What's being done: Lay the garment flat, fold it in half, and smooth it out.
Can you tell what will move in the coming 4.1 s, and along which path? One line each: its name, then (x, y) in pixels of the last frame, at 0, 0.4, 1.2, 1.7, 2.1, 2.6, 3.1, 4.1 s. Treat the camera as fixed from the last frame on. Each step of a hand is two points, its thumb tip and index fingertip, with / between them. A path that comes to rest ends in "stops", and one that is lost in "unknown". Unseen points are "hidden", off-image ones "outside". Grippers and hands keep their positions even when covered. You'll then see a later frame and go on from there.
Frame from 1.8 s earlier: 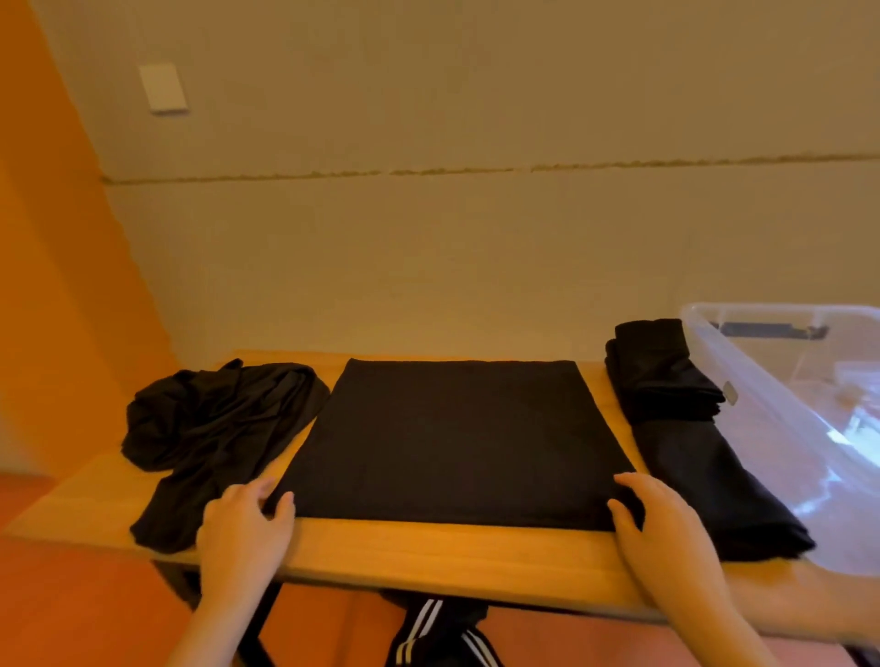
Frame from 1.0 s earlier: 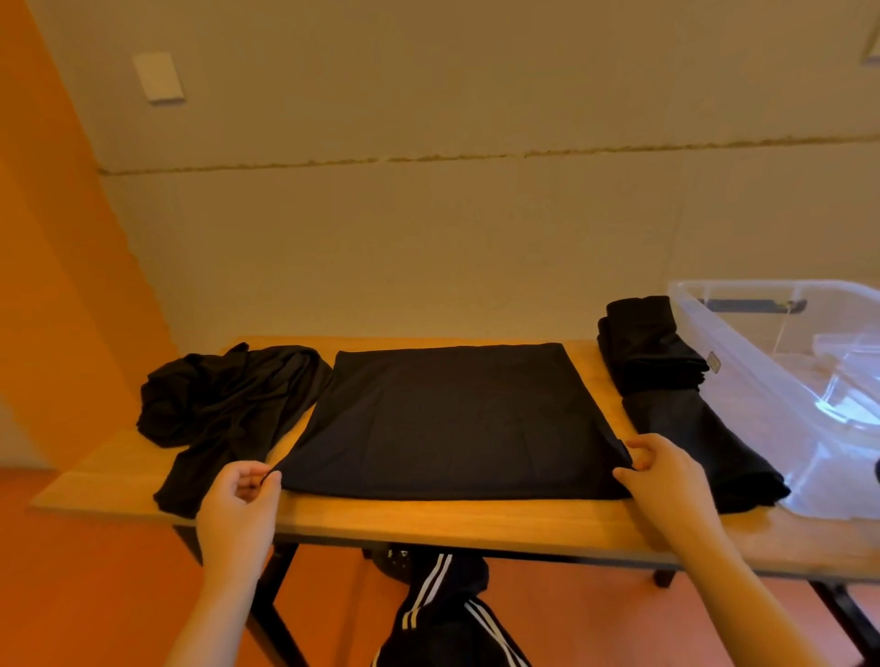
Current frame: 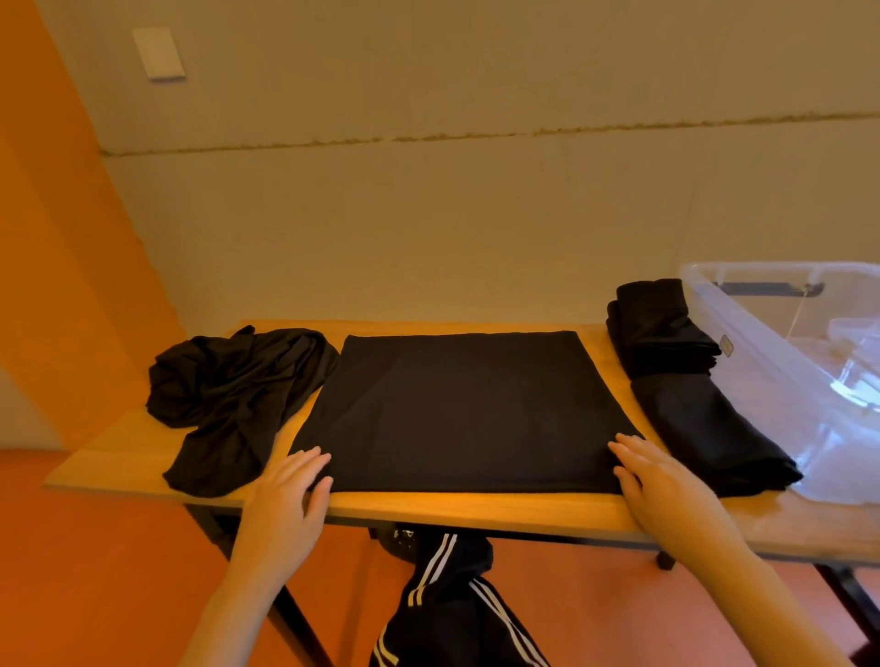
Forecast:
black T-shirt: (463, 413) (472, 435) (472, 326) (491, 286) (495, 294) (477, 410) (469, 417) (480, 432)
left hand: (325, 477)/(326, 448) (295, 535)/(311, 484) (229, 152)/(242, 179) (177, 54)/(207, 102) (123, 27)/(177, 58) (264, 246)/(283, 265) (341, 307)/(336, 305) (380, 538)/(392, 520)
right hand: (614, 473)/(610, 435) (634, 574)/(629, 463) (721, 158)/(712, 157) (786, 93)/(773, 98) (863, 34)/(831, 46) (658, 225)/(663, 242) (575, 286)/(576, 298) (559, 566)/(573, 433)

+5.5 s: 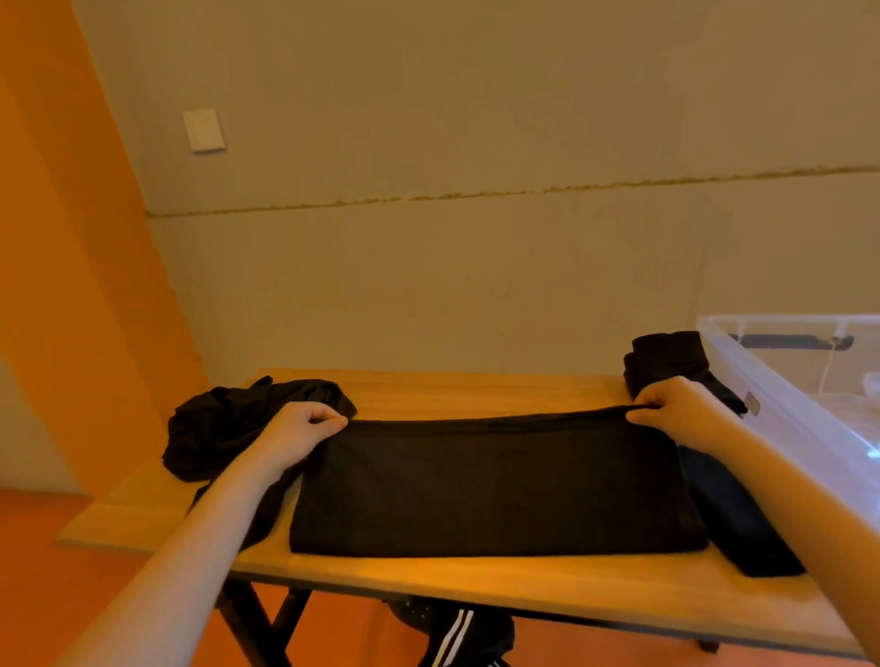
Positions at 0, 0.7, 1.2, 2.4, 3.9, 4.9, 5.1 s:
left hand: (345, 417)/(354, 424) (337, 438)/(339, 430) (335, 436)/(335, 431) (338, 406)/(338, 409) (319, 498)/(313, 510) (311, 502)/(302, 488) (442, 473)/(429, 438)
right hand: (625, 415)/(637, 424) (635, 434)/(624, 423) (627, 429)/(630, 424) (625, 400)/(627, 402) (649, 495)/(682, 508) (653, 489)/(651, 470) (500, 474)/(496, 439)

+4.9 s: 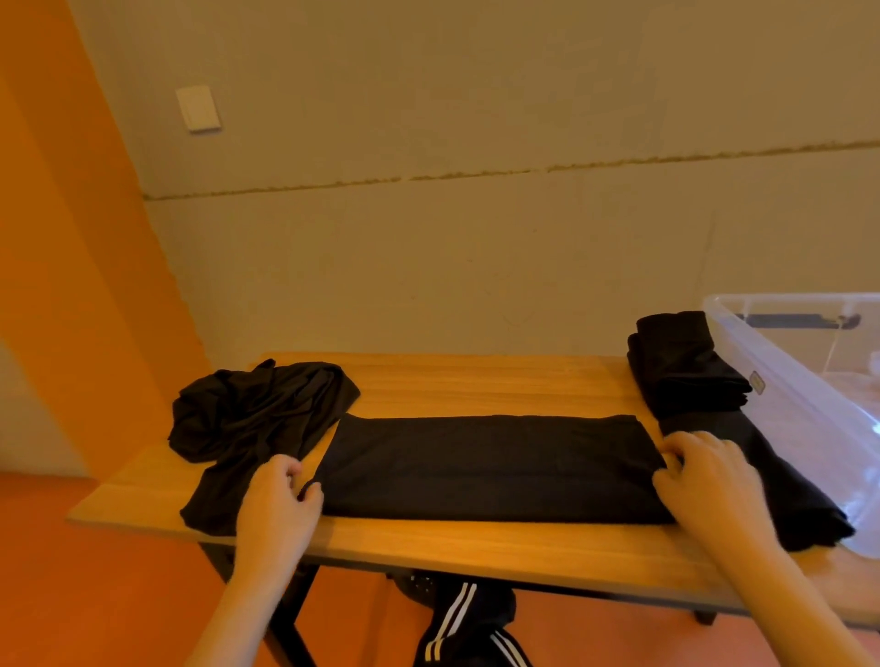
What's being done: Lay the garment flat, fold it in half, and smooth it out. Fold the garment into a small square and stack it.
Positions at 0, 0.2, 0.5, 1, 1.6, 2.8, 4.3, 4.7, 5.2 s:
black T-shirt: (490, 468) (489, 467) (495, 467) (498, 461) (522, 453) (526, 464) (559, 518) (552, 478) (542, 486)
left hand: (317, 481)/(308, 468) (447, 453)/(434, 418) (465, 465)/(439, 430) (446, 440)/(433, 404) (452, 412)/(402, 382) (519, 567)/(534, 557) (493, 496)/(503, 481) (493, 379)/(501, 378) (475, 402)/(476, 392)
right hand: (657, 467)/(655, 448) (505, 452)/(500, 419) (539, 450)/(556, 415) (589, 456)/(618, 434) (668, 527)/(643, 459) (627, 571)/(613, 566) (642, 493)/(625, 486) (602, 377)/(593, 377) (576, 402)/(575, 391)

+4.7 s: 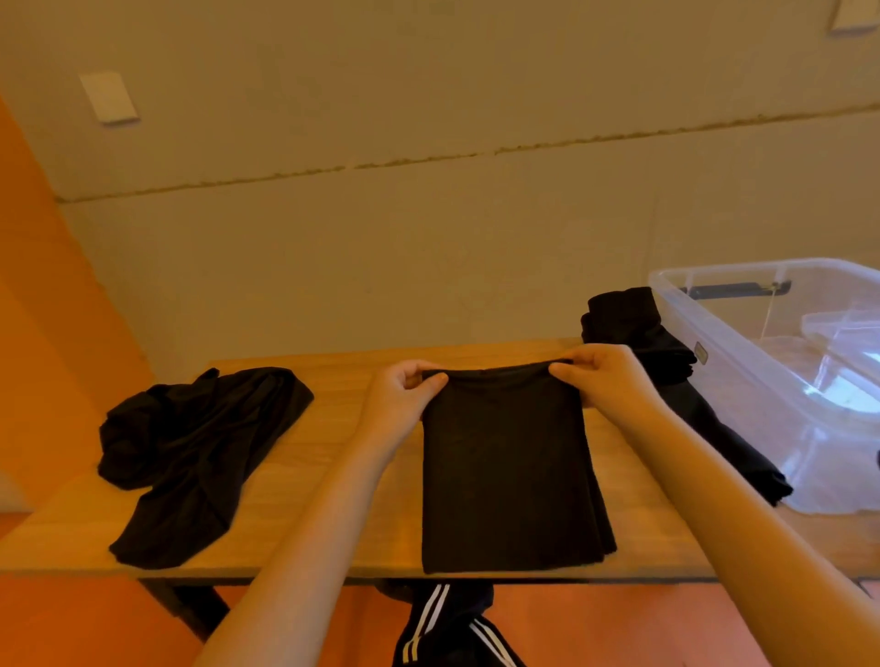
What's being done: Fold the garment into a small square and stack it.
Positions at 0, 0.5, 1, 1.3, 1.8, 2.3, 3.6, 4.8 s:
left hand: (443, 372)/(451, 371) (431, 395)/(432, 385) (420, 458)/(421, 462) (457, 505)/(448, 509) (449, 510)/(445, 524) (447, 509)/(446, 529) (476, 559)/(465, 480) (430, 441)/(431, 453)
right hand: (552, 361)/(543, 362) (532, 386)/(532, 375) (587, 455)/(591, 462) (558, 495)/(574, 475) (566, 479)/(583, 501) (564, 472)/(583, 461) (578, 569)/(569, 465) (546, 438)/(556, 425)

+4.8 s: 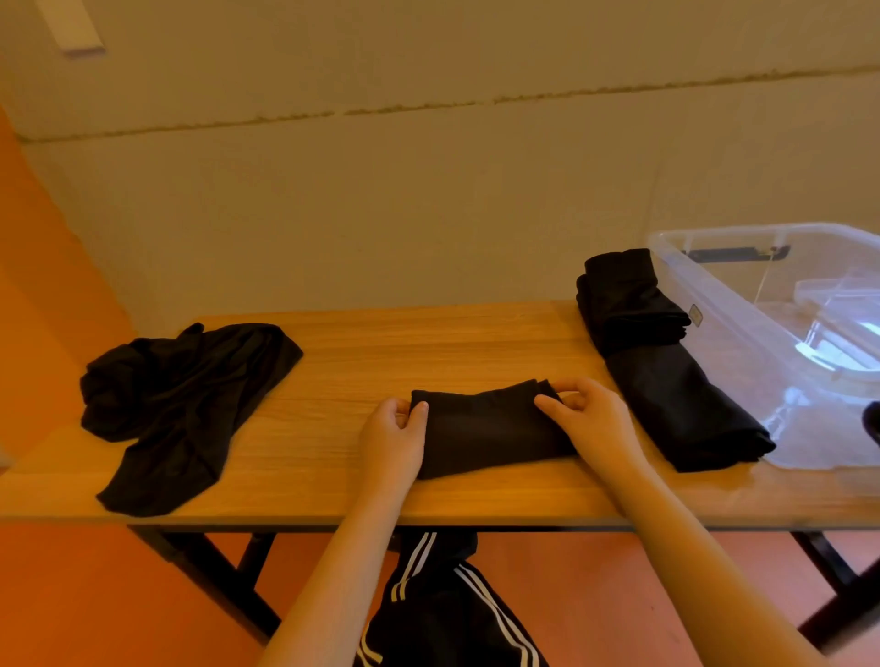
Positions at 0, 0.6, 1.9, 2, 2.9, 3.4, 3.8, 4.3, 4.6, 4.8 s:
black T-shirt: (487, 430) (493, 430) (497, 453) (496, 457) (495, 460) (491, 463) (500, 455) (496, 459) (491, 455) (500, 454)
left hand: (422, 397)/(423, 409) (421, 413)/(408, 397) (532, 387)/(527, 391) (529, 384)/(529, 390) (517, 371)/(518, 383) (513, 383)/(510, 378) (452, 446)/(442, 452) (438, 470)/(451, 463) (420, 459)/(425, 469) (460, 412)/(461, 399)
right hand: (538, 396)/(548, 383) (561, 392)/(561, 385) (547, 407)/(560, 410) (559, 405)/(569, 411) (534, 397)/(538, 404) (540, 396)/(537, 395) (554, 394)/(552, 399) (512, 384)/(517, 388) (520, 383)/(521, 388) (517, 377)/(519, 381)

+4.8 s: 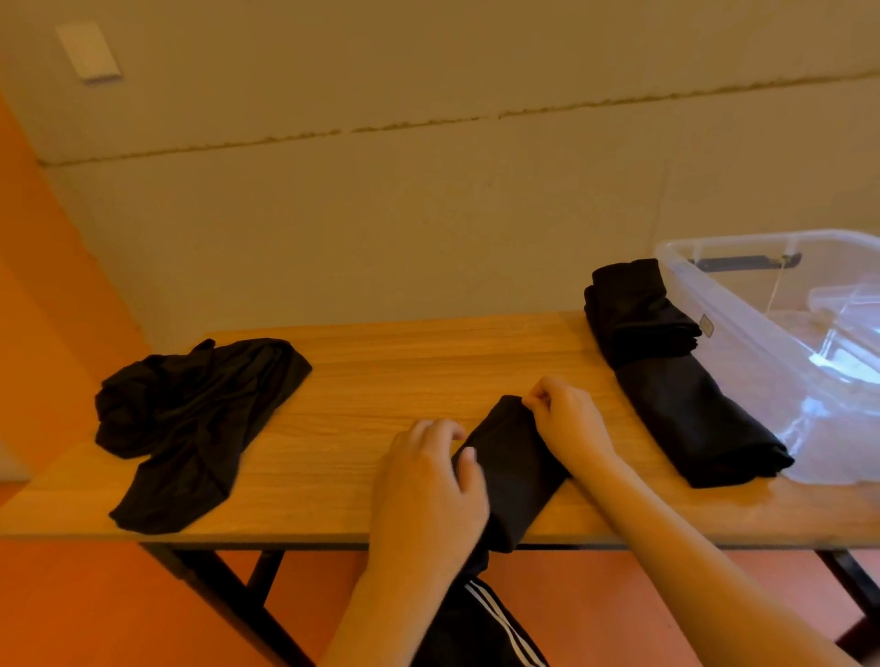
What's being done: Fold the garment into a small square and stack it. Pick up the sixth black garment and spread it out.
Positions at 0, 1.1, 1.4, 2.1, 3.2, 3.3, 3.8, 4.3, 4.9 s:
black T-shirt: (510, 470) (491, 469) (486, 458) (496, 450) (486, 447) (482, 449) (505, 442) (525, 438) (646, 380)
left hand: (468, 430)/(469, 416) (423, 449)/(422, 452) (412, 439)/(411, 445) (487, 430)/(475, 417) (418, 448)/(364, 419) (429, 462)/(385, 435) (463, 436)/(428, 420) (513, 372)/(494, 373) (615, 307)/(619, 308)
right hand: (526, 391)/(528, 395) (499, 406)/(498, 402) (495, 388)/(490, 386) (497, 393)/(482, 385) (528, 407)/(526, 349) (492, 406)/(482, 357) (520, 447)/(540, 401) (586, 450)/(580, 410) (686, 421)/(660, 406)

